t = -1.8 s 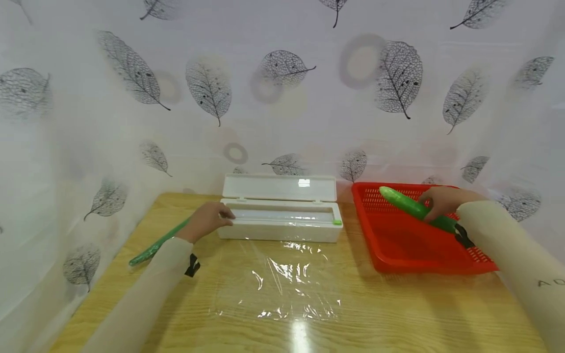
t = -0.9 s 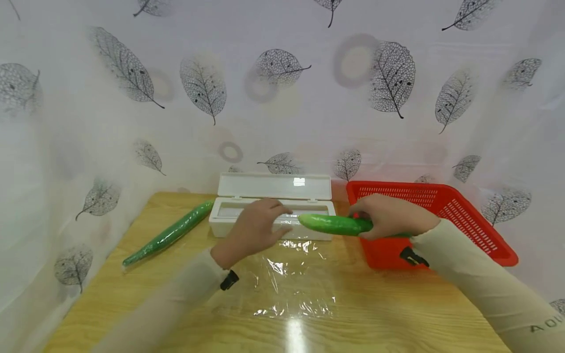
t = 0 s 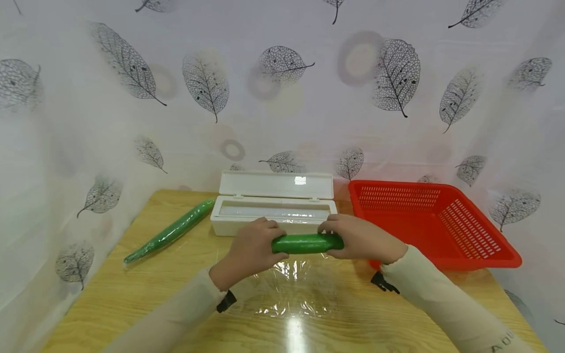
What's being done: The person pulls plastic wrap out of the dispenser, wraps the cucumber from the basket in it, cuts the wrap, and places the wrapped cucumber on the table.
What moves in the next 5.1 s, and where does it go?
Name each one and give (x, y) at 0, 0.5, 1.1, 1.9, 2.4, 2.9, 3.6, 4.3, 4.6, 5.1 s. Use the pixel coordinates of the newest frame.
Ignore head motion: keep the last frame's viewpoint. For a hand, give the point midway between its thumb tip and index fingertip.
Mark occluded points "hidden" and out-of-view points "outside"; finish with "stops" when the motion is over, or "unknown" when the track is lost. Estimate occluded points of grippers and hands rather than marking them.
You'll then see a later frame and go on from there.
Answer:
green cucumber: (302, 243) (289, 259) (282, 282) (282, 287) (281, 291) (282, 290) (281, 291) (280, 289) (280, 280) (277, 273)
clear plastic wrap sheet: (281, 280) (281, 280) (281, 280) (281, 280) (281, 280) (281, 280) (279, 269) (281, 262) (280, 258) (277, 254)
left hand: (287, 249) (276, 263) (266, 285) (263, 291) (265, 292) (258, 307) (221, 314) (230, 300) (231, 286) (230, 265)
right hand: (322, 246) (306, 261) (292, 285) (296, 290) (301, 293) (320, 304) (338, 314) (336, 307) (333, 293) (327, 269)

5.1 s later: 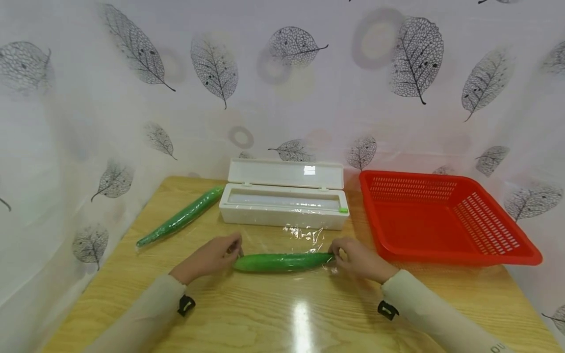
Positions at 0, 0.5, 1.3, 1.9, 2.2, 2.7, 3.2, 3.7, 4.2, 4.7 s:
left hand: (238, 254) (241, 251) (244, 243) (237, 235) (274, 258) (274, 260) (275, 259) (276, 261) (274, 259) (274, 255)
right hand: (335, 260) (336, 257) (332, 253) (330, 250) (331, 250) (336, 250) (316, 260) (320, 263) stops

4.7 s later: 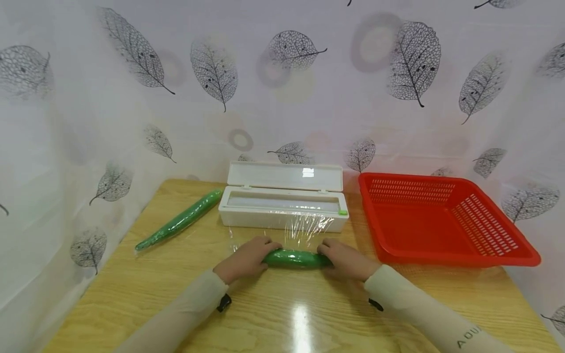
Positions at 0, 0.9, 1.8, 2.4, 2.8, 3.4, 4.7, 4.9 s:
green cucumber: (289, 259) (286, 257) (287, 257) (287, 255) (286, 253) (287, 246) stops
left hand: (274, 257) (236, 249) (241, 259) (240, 256) (254, 252) (255, 245) stops
right hand: (320, 265) (314, 263) (314, 262) (314, 261) (314, 259) (329, 253) (337, 248) (336, 248)

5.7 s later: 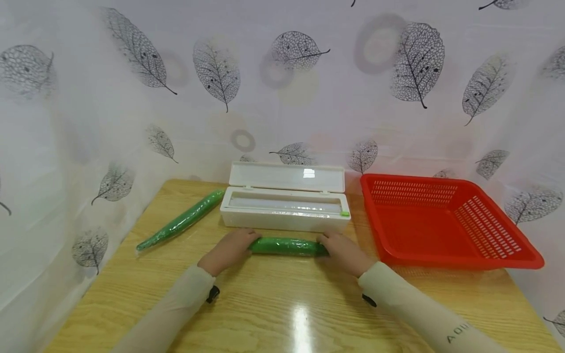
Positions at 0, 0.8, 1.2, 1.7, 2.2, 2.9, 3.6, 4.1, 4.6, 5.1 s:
green cucumber: (288, 247) (288, 242) (288, 240) (289, 237) stops
left hand: (256, 245) (257, 242) (257, 241) (236, 231) (242, 233) (245, 234) (249, 242) (249, 242) (247, 239) (246, 235)
right hand: (319, 252) (319, 246) (320, 239) stops

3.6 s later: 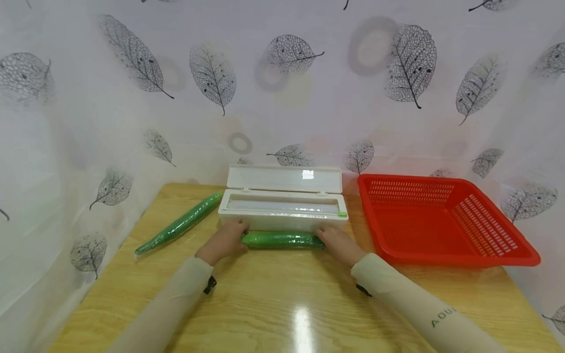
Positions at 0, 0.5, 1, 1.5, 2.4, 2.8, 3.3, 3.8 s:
left hand: (247, 244) (247, 243) (245, 241) (245, 237) (271, 232) (322, 216) (340, 214) (338, 216)
right hand: (318, 241) (318, 242) (318, 242) (318, 239) (339, 212) (334, 218) (336, 219) (334, 215)

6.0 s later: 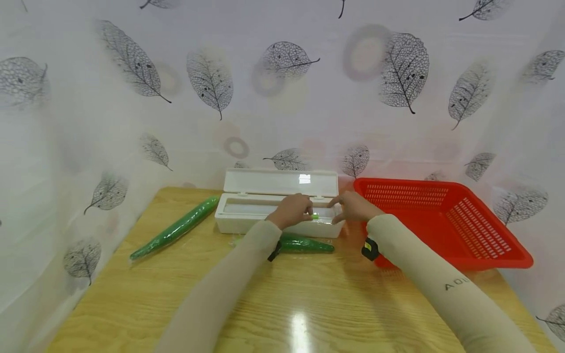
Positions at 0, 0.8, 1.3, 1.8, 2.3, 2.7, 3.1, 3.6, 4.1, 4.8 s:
small green slide cutter: (315, 217) (308, 216) (290, 215) hidden hidden hidden hidden hidden (219, 211) (218, 213)
left hand: (311, 219) (303, 218) (289, 215) (283, 217) (279, 216) (257, 214) (249, 214) (227, 214) (219, 216) (271, 245)
right hand: (328, 217) (321, 222) (321, 224) (321, 224) (320, 225) (320, 225) (321, 222) stops

